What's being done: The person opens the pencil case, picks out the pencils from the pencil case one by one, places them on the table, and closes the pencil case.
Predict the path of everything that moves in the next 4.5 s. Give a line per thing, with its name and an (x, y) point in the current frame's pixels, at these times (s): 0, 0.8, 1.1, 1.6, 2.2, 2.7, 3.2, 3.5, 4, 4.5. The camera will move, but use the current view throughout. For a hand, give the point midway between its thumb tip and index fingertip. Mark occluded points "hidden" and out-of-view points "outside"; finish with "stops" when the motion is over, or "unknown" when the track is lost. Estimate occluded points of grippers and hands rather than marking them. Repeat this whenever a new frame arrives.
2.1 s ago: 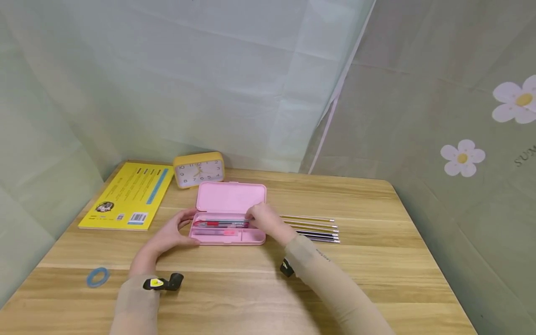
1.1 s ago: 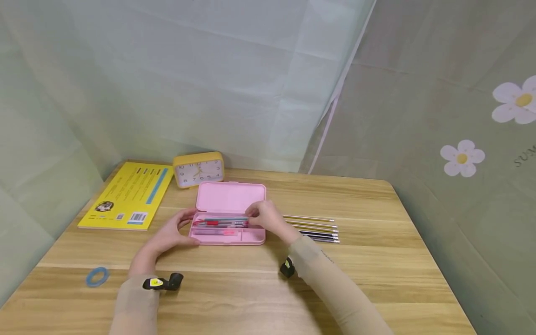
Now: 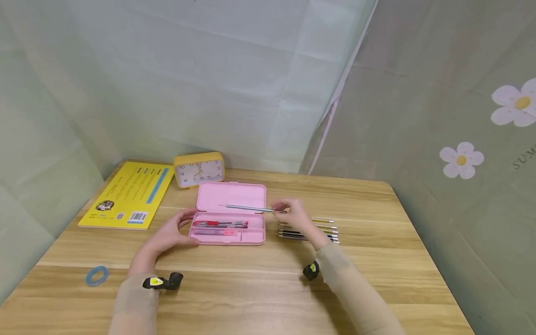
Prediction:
light blue striped pencil: (254, 208) (295, 213) (305, 223) (308, 238) (308, 243) stops
right hand: (263, 211) (304, 216) (313, 226) (317, 237) (319, 242) (318, 244) (318, 246) (318, 246) (318, 245) (307, 230)

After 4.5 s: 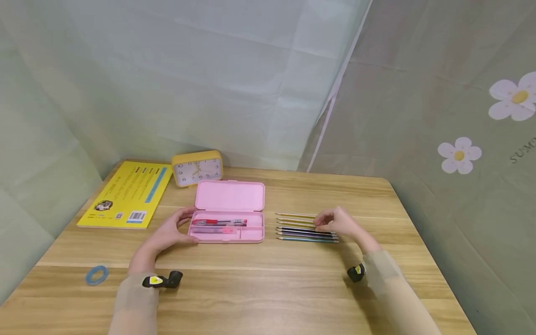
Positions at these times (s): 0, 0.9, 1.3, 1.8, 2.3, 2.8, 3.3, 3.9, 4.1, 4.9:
right hand: (306, 227) (269, 191) (259, 187) (253, 190) (253, 188) (251, 186) (249, 188) (246, 200) (244, 210) (244, 225)

